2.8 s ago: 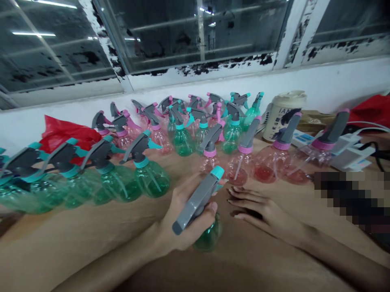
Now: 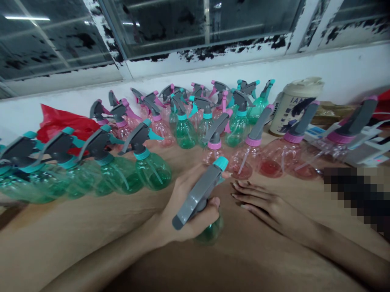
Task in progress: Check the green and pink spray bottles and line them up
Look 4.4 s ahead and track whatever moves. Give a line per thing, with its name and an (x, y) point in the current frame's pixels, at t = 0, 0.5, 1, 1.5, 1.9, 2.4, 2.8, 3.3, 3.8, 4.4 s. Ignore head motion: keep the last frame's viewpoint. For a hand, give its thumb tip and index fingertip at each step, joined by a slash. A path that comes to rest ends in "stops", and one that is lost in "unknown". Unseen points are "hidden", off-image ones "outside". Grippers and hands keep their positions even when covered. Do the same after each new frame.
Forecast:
left hand: (213, 201)/(223, 194) (216, 200)/(224, 181) (215, 201)/(224, 191) (217, 199)/(223, 193) (217, 195)/(219, 187) (216, 199)/(227, 182) (217, 197)/(223, 188) (217, 197)/(227, 182) unknown
right hand: (247, 208)/(233, 199) (249, 207)/(233, 197) (249, 207)/(233, 197) (249, 206)/(233, 197) (249, 206)/(233, 197) (246, 213)/(233, 202) (245, 218)/(234, 199) (244, 219)/(233, 201) (245, 226)/(232, 202) (245, 225)/(231, 202)

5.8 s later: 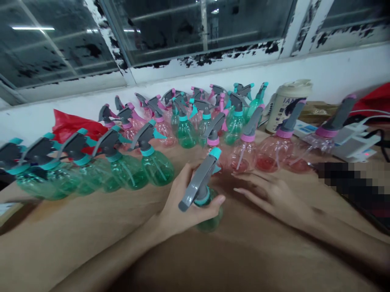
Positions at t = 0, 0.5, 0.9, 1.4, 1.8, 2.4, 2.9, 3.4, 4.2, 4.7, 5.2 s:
green spray bottle: (205, 199) (196, 195) (182, 172) (182, 161) (183, 159) stops
pink spray bottle: (213, 144) (213, 144) (213, 150) (216, 158) (219, 175) (218, 217) (211, 242) (213, 208) (214, 207) (208, 206) (210, 206)
left hand: (219, 197)/(212, 166) (199, 195)/(195, 181) (185, 170)/(179, 163) (187, 159)/(179, 158) (186, 154)/(180, 157) (208, 224)/(198, 174) (223, 209)/(232, 189) (220, 195)/(227, 184) (221, 194)/(220, 196) (220, 194)/(225, 189) (222, 196)/(225, 184)
right hand: (243, 190)/(235, 179) (215, 159)/(223, 137) (206, 157)/(219, 148) (210, 167)/(222, 156) (214, 185)/(226, 168) (215, 233)/(221, 194) (228, 255)/(220, 203) (242, 213)/(232, 193) (242, 214)/(232, 194) (244, 213)/(233, 194) (247, 211)/(235, 194)

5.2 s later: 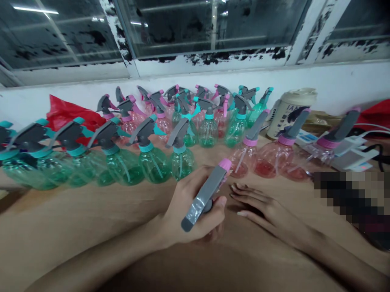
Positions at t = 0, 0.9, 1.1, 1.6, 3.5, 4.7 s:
left hand: (221, 199)/(225, 187) (219, 203)/(232, 195) (220, 203)/(229, 197) (221, 200)/(229, 189) (220, 199)/(229, 185) (222, 193)/(228, 182)

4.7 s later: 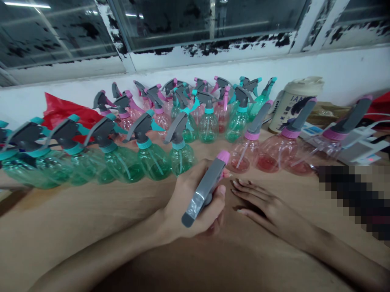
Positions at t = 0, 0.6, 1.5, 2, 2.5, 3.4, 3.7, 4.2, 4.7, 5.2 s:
pink spray bottle: (210, 204) (209, 205) (209, 205) (208, 206) (209, 204) (211, 200) (219, 187) (218, 159) (215, 147) (216, 144)
left hand: (222, 190)/(228, 178) (222, 189)/(228, 186) (221, 196)/(234, 179) (220, 196)/(227, 188) unknown
right hand: (243, 212)/(232, 190) (243, 212)/(233, 190) (244, 212)/(233, 191) (244, 212)/(233, 191) (244, 213)/(234, 191) (243, 217)/(233, 191) (223, 220)/(225, 181) (213, 176)/(223, 150) (208, 163)/(221, 143) (258, 148)/(265, 138)

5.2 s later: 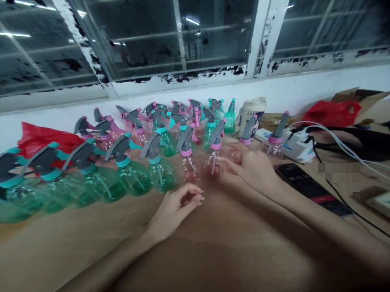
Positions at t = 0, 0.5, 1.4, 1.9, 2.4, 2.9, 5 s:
pink spray bottle: (214, 153) (220, 165) (188, 206) (186, 201) stops
left hand: (201, 198)/(202, 197) (207, 190)/(206, 188) (199, 190)/(206, 184) (198, 187)/(202, 185) (202, 187)/(199, 193) (197, 188)/(203, 184) (195, 190)/(196, 191)
right hand: (220, 157)/(228, 149) (215, 174)/(226, 160) (199, 228)/(199, 195) (220, 206)/(216, 189) (221, 205)/(217, 188) (223, 204)/(216, 188) (224, 207)/(217, 189)

